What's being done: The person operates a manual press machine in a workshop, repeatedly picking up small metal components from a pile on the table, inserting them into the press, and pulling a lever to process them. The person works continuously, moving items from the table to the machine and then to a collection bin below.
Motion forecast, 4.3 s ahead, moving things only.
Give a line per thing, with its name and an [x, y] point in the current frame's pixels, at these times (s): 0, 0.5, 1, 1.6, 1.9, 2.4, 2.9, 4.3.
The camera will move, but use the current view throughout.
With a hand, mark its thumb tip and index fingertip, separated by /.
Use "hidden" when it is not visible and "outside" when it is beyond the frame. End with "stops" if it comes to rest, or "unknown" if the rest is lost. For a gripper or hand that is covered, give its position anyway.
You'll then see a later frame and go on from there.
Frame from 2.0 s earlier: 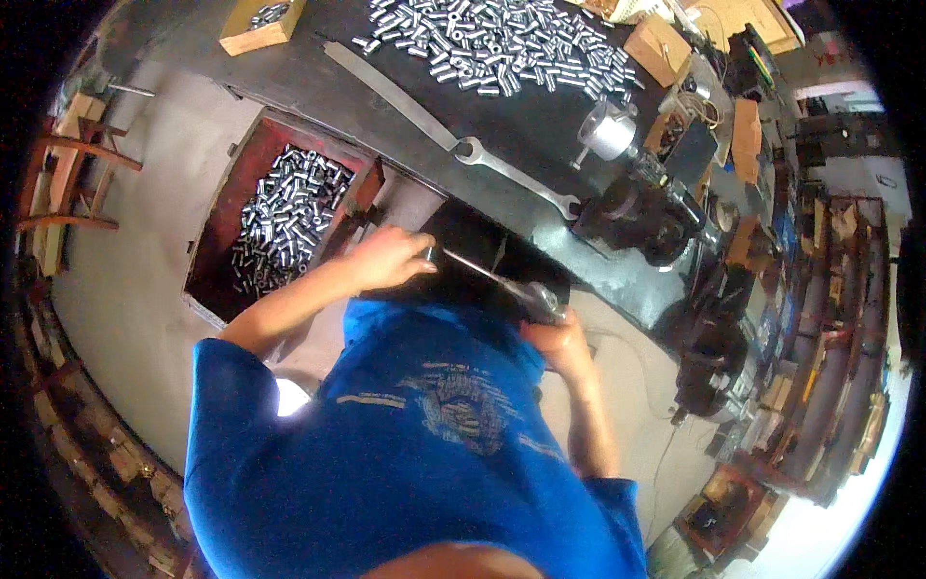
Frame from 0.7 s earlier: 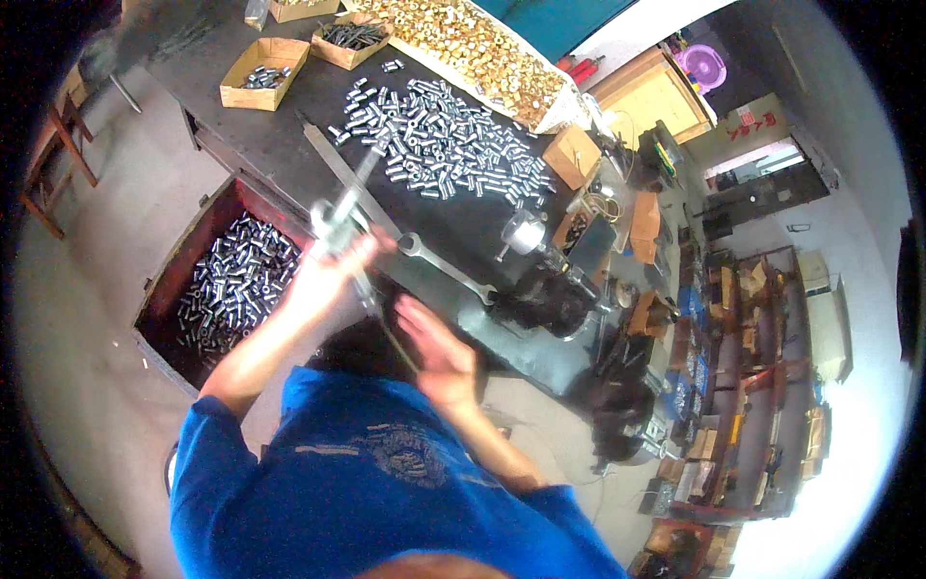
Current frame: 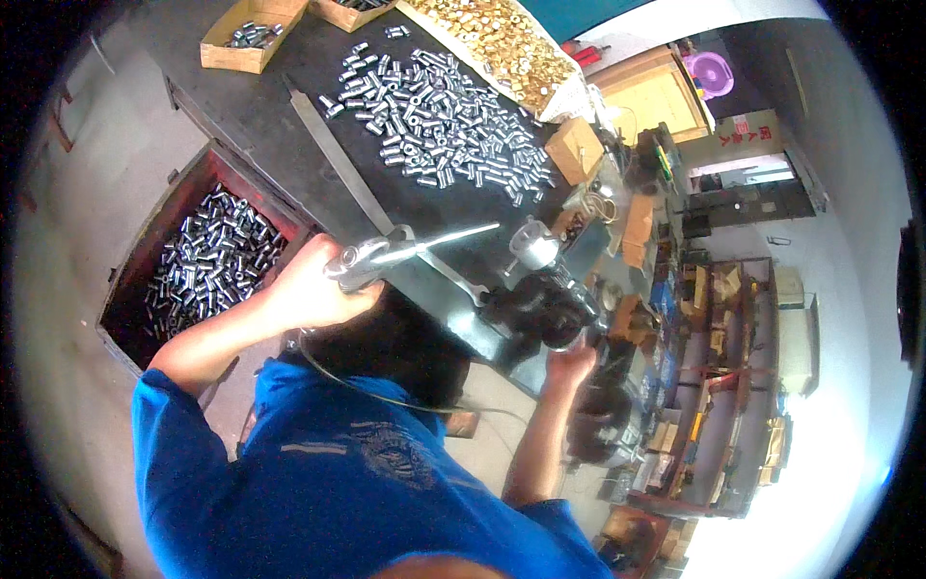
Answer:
silver air blow gun: [369, 259] [383, 273] [382, 274] [371, 263] [338, 250] [386, 355] [405, 386] [411, 348]
left hand: [380, 290]/[368, 281] [395, 289]/[372, 288] [396, 287]/[373, 286] [391, 288]/[379, 279] [378, 283]/[365, 270] [369, 353]/[366, 343] [322, 318]/[331, 322] [507, 215]/[506, 207]
right hand: [586, 341]/[579, 318] [588, 318]/[578, 299] [616, 364]/[609, 357] [623, 363]/[616, 360] [542, 386]/[552, 361] [407, 400]/[398, 372] [425, 404]/[423, 401] [495, 419]/[486, 385]

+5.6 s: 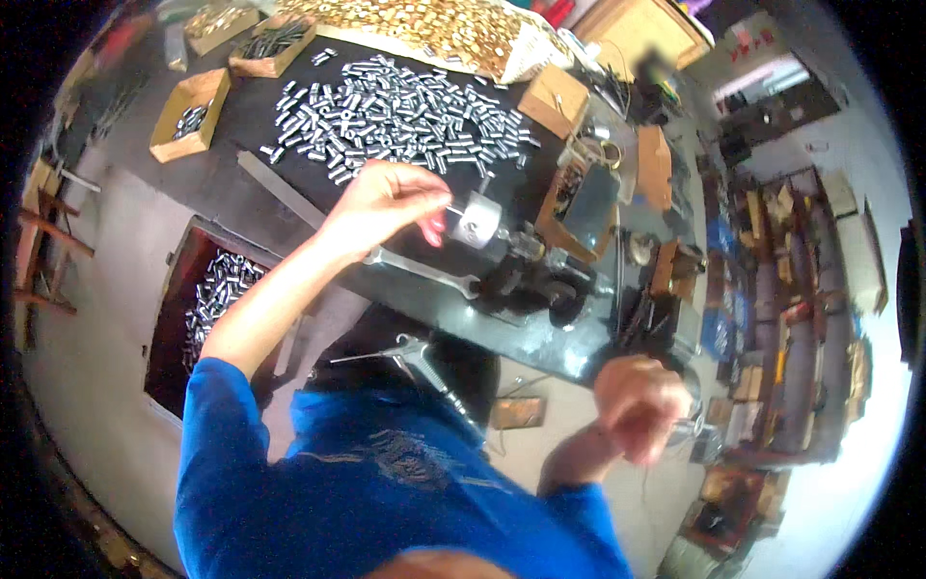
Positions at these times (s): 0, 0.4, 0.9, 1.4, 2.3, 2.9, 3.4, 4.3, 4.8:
hand-crank threading machine with silver head: [538, 256] [555, 256] [551, 256] [562, 257] [545, 255] [542, 252] [532, 252] [527, 254] [550, 257]
small steel sleeve: [451, 208] [444, 209] [447, 211] [466, 213] [449, 213] [432, 200] hidden hidden hidden
left hand: [442, 197]/[446, 201] [440, 215]/[448, 206] [446, 203]/[442, 216] [460, 202]/[442, 225] [452, 200]/[436, 229] [426, 184]/[411, 214] [260, 267]/[257, 262] [434, 178]/[428, 170] [439, 212]/[446, 205]
right hand: [654, 436]/[627, 414] [628, 288]/[616, 267] [624, 327]/[611, 319] [617, 265]/[609, 259] [655, 269]/[648, 263] [638, 259]/[632, 255] [600, 316]/[593, 312] stops

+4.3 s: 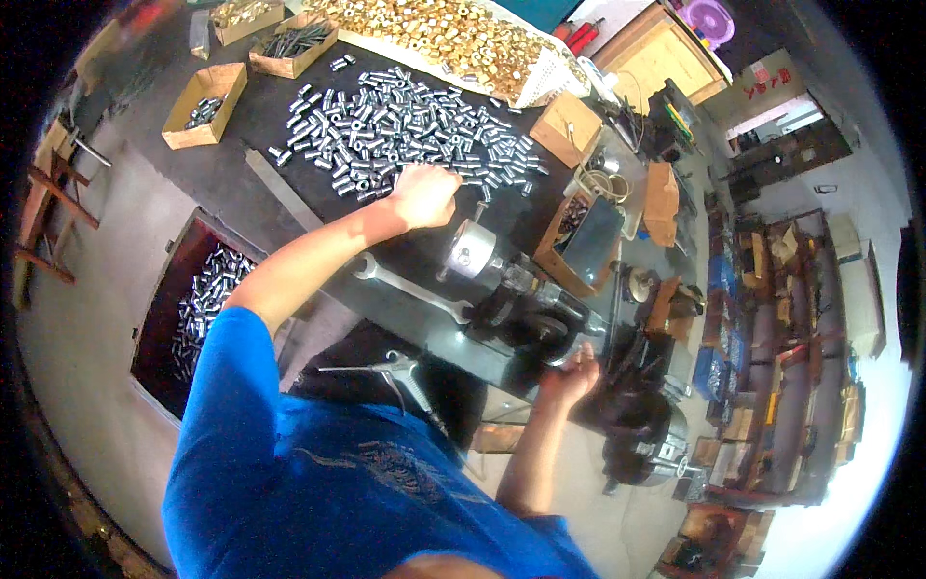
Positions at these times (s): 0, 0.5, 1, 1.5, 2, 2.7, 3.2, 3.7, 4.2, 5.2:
hand-crank threading machine with silver head: [532, 287] [548, 292] [542, 289] [546, 289] [537, 290] [541, 290] [539, 292] [553, 287] [538, 287] [539, 289]
left hand: [450, 200]/[445, 190] [449, 237]/[457, 230] [452, 241]/[464, 235] [455, 232]/[456, 237] [469, 230]/[446, 255] [464, 220]/[429, 242] [466, 218]/[434, 240] [474, 222]/[447, 243] stops
right hand: [591, 354]/[587, 345] [596, 354]/[590, 348] [653, 358]/[638, 356] [607, 356]/[596, 357] [657, 359]/[645, 357] [663, 313]/[654, 307] [663, 350]/[650, 348] [609, 309]/[603, 304] [607, 376]/[602, 375] [660, 342]/[651, 342]

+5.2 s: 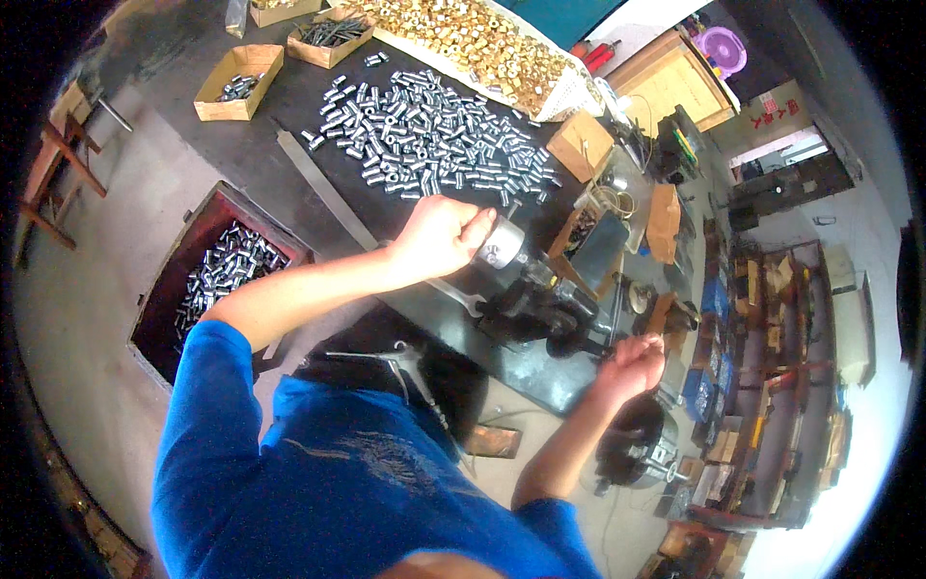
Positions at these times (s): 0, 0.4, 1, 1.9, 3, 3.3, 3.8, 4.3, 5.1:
silver air blow gun: [407, 356] [407, 356] [407, 356] [407, 356] [407, 356] [402, 361] [466, 411] [490, 425] [459, 405]
small steel sleeve: hidden hidden hidden hidden [448, 230] [366, 307] [369, 333] [359, 339] [359, 349]
left hand: [494, 216]/[468, 237] [498, 207]/[475, 242] [504, 219]/[484, 234] [498, 215]/[479, 234] [434, 231]/[431, 233] [354, 300]/[374, 289] [356, 322]/[372, 326] [360, 352]/[358, 332] [353, 337]/[357, 351]
right hand: [657, 344]/[649, 344] [658, 342]/[652, 340] [651, 361]/[644, 361] [631, 299]/[622, 300] [546, 413]/[554, 393] [412, 393]/[414, 374] [452, 431]/[448, 423] [492, 444]/[492, 433] [458, 429]/[453, 417]

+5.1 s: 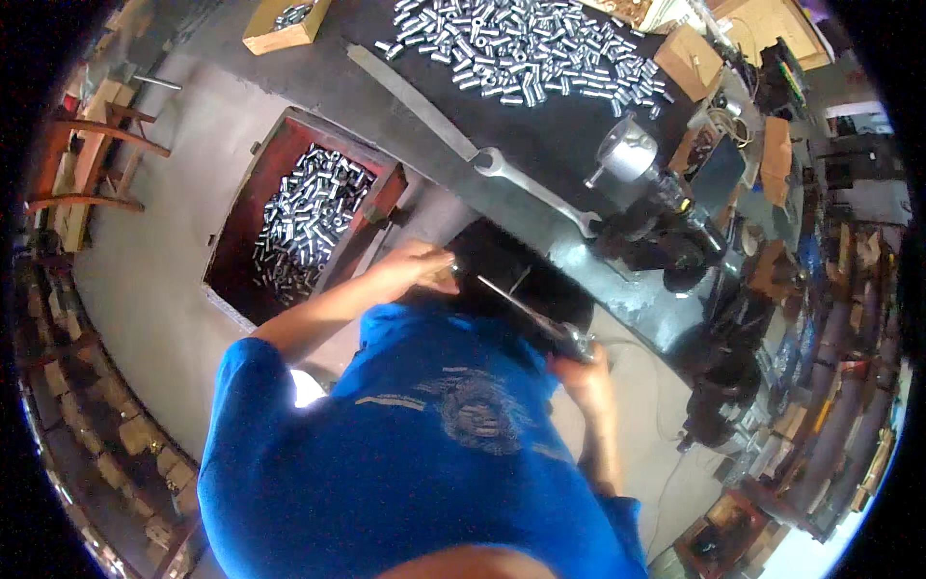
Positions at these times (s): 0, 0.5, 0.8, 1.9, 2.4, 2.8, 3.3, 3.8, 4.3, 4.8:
silver air blow gun: [564, 337] [546, 333] [517, 319] [429, 212] [426, 210] [428, 206] [430, 204] [447, 203] [470, 282] [555, 338]
hand-crank threading machine with silver head: [676, 200] [676, 200] [676, 200] [685, 209] [689, 219] [687, 218] [682, 216] [677, 215] stops
small steel sleeve: [454, 268] [433, 260] hidden hidden hidden hidden hidden hidden hidden hidden
left hand: [449, 255]/[452, 270] [427, 256]/[431, 260] [344, 236]/[335, 226] [489, 262]/[481, 255] [489, 269]/[480, 260] [488, 264]/[479, 258] [485, 263]/[476, 256] [485, 256]/[481, 241] [476, 317]/[469, 287] [439, 263]/[447, 265]
right hand: [556, 361]/[552, 347] [550, 346]/[547, 339] [518, 332]/[510, 318] [735, 288]/[729, 261] [709, 294]/[702, 275] [763, 254]/[759, 239] [718, 263]/[711, 249] [720, 336]/[716, 322] [481, 330]/[483, 269] [531, 360]/[527, 342]

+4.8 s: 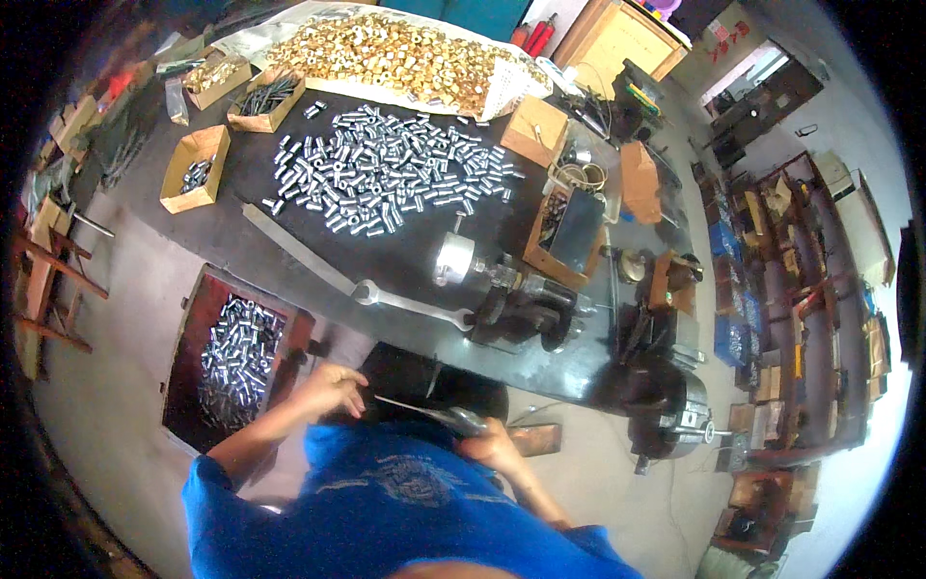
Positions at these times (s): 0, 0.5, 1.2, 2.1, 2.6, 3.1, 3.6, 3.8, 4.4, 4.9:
silver air blow gun: [460, 421] [449, 393] [447, 425] [443, 435] [449, 420] [441, 406] [472, 417] [631, 368] [529, 141] [575, 162]
handful of steel sleeves: hidden [464, 138] [471, 153] [476, 155] [481, 176] [482, 205] [477, 224] stops
left hand: [354, 383]/[363, 383] [426, 220]/[426, 202] [488, 143]/[479, 126] [503, 139]/[485, 133] [499, 164]/[497, 154] [495, 191]/[495, 183] [493, 209]/[492, 202] stops
right hand: [459, 445]/[452, 431] [449, 412]/[444, 414] [450, 422]/[438, 428] [447, 433]/[432, 433] [453, 422]/[437, 422] [451, 414]/[442, 420] [477, 443]/[471, 443] [626, 410]/[609, 391] [534, 161]/[535, 165] [574, 182]/[581, 197]

